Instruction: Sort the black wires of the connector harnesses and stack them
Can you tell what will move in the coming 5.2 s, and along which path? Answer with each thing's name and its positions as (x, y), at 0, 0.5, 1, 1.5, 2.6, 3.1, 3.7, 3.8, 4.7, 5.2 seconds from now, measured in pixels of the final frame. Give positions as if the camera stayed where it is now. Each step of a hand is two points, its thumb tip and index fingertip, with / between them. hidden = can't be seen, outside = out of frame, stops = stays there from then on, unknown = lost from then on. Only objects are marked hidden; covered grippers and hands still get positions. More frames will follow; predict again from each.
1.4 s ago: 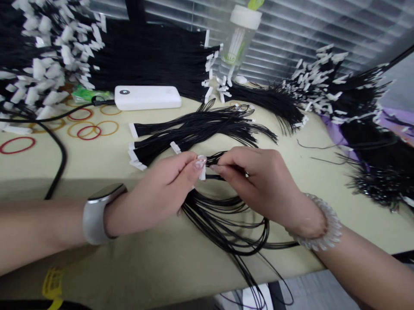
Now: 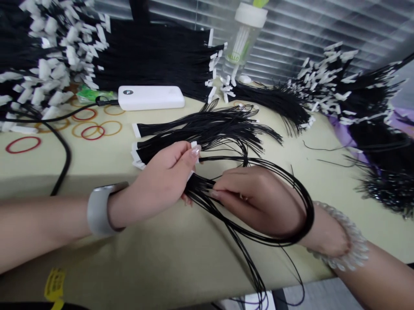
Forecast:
black wire harness with white connectors: (210, 189) (223, 192) (226, 199) (222, 207) (218, 215) (218, 214) (219, 221) (221, 219) (207, 188) (201, 190)
left hand: (203, 147)/(194, 170) (205, 151)/(193, 172) (207, 155)/(196, 176) (207, 156)/(196, 180) (208, 158)/(197, 184) (209, 158)/(196, 185) (210, 164)/(197, 189) (211, 162)/(198, 187) (201, 144)/(193, 169) (203, 148)/(193, 172)
right hand: (217, 194)/(226, 205) (275, 143)/(272, 144) outside/(363, 46) (232, 163)/(238, 168) (228, 176)/(230, 183) (233, 173)/(229, 179) (226, 175)/(223, 180) (223, 173)/(224, 175) (212, 196)/(231, 211) (213, 196)/(215, 204)

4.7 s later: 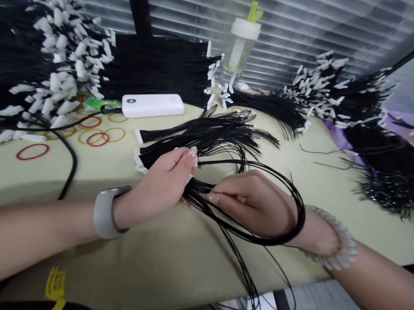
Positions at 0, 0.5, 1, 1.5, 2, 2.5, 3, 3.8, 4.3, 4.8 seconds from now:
black wire harness with white connectors: (207, 191) (201, 193) (222, 199) (221, 203) (220, 209) (221, 212) (221, 215) (208, 191) (205, 192) (220, 198)
left hand: (201, 150)/(193, 173) (202, 153)/(193, 175) (204, 159)/(194, 180) (206, 159)/(196, 182) (209, 162)/(196, 183) (209, 164)/(196, 187) (211, 167)/(197, 187) (200, 151)/(192, 173) (201, 151)/(194, 174) (202, 154)/(192, 178)
right hand: (211, 198)/(230, 213) (213, 199)/(215, 206) (308, 112)/(300, 98) (241, 162)/(240, 159) (229, 171)/(231, 178) (226, 173)/(226, 182) (223, 176)/(230, 179) (221, 204)/(235, 216) (219, 202)/(220, 210) (338, 101)/(346, 78)

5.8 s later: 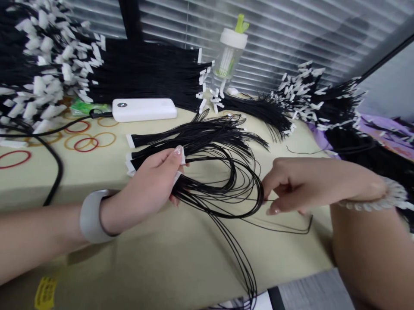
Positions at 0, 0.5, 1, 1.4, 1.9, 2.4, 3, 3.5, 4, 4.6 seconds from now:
black wire harness with white connectors: (213, 191) (214, 190) (214, 189) (214, 202) (215, 211) (213, 214) (214, 219) (217, 211) (219, 199) (217, 195)
left hand: (187, 149)/(185, 172) (187, 149)/(186, 171) (187, 149)/(185, 169) (195, 158)/(187, 181) (199, 164)/(190, 187) (200, 164)/(190, 187) (203, 167)/(189, 189) (199, 161)/(190, 184) (197, 156)/(190, 180) (195, 153)/(189, 176)
right hand: (271, 210)/(275, 214) (289, 114)/(286, 103) (266, 138)/(262, 141) (233, 165)/(231, 171) (222, 175)/(219, 180) (223, 182)/(220, 189) (218, 184)/(212, 186) (221, 186)/(224, 180) (273, 158)/(248, 147) (298, 172)/(234, 155)

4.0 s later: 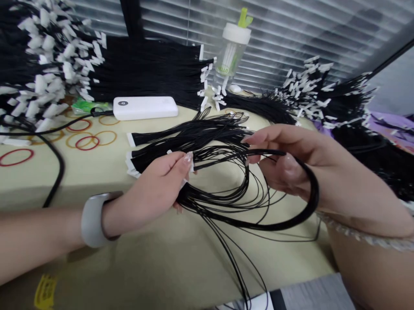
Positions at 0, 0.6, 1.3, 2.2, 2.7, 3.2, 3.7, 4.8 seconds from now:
black wire harness with white connectors: (219, 200) (217, 196) (212, 192) (215, 194) (215, 206) (215, 217) (214, 218) (218, 217)
left hand: (196, 155)/(189, 180) (194, 152)/(188, 176) (190, 150)/(185, 174) (192, 152)/(185, 176) (196, 162)/(186, 184) (199, 168)/(189, 189) stops
right hand: (275, 158)/(249, 146) (302, 173)/(234, 154) (237, 205)/(263, 215) (268, 152)/(262, 152) (258, 148)/(260, 146) (221, 175)/(221, 183) (219, 177)/(223, 188) (219, 176)/(224, 159)

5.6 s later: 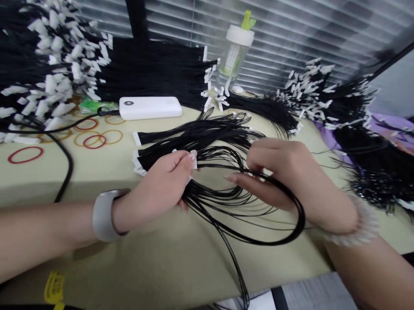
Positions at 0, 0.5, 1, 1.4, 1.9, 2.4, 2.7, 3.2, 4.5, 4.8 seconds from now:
black wire harness with white connectors: (221, 195) (209, 190) (219, 189) (225, 201) (222, 213) (221, 215) (221, 215) (218, 226) (220, 186) (208, 188)
left hand: (201, 153)/(195, 176) (200, 150)/(192, 172) (201, 151)/(195, 174) (203, 159)/(195, 182) (206, 160)/(199, 184) (206, 162)/(201, 183) (207, 164)/(198, 188) (210, 171)/(197, 194) (194, 148)/(192, 168) (198, 149)/(192, 171)
right hand: (235, 181)/(265, 180) (220, 199)/(224, 209) unknown

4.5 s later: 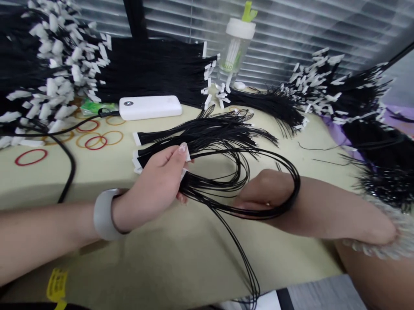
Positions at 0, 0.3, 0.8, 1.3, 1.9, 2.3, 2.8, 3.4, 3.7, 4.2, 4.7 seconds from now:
black wire harness with white connectors: (219, 186) (206, 188) (204, 190) (221, 191) (220, 209) (220, 215) (219, 220) (223, 211) (223, 191) (210, 189) (211, 189)
left hand: (191, 147)/(190, 167) (196, 148)/(190, 171) (196, 150)/(191, 173) (197, 151)/(191, 175) (202, 163)/(194, 185) (204, 167)/(195, 188) (206, 171)/(195, 192) (209, 168)/(195, 188) (200, 153)/(194, 174) (199, 151)/(193, 173) (197, 151)/(190, 174)

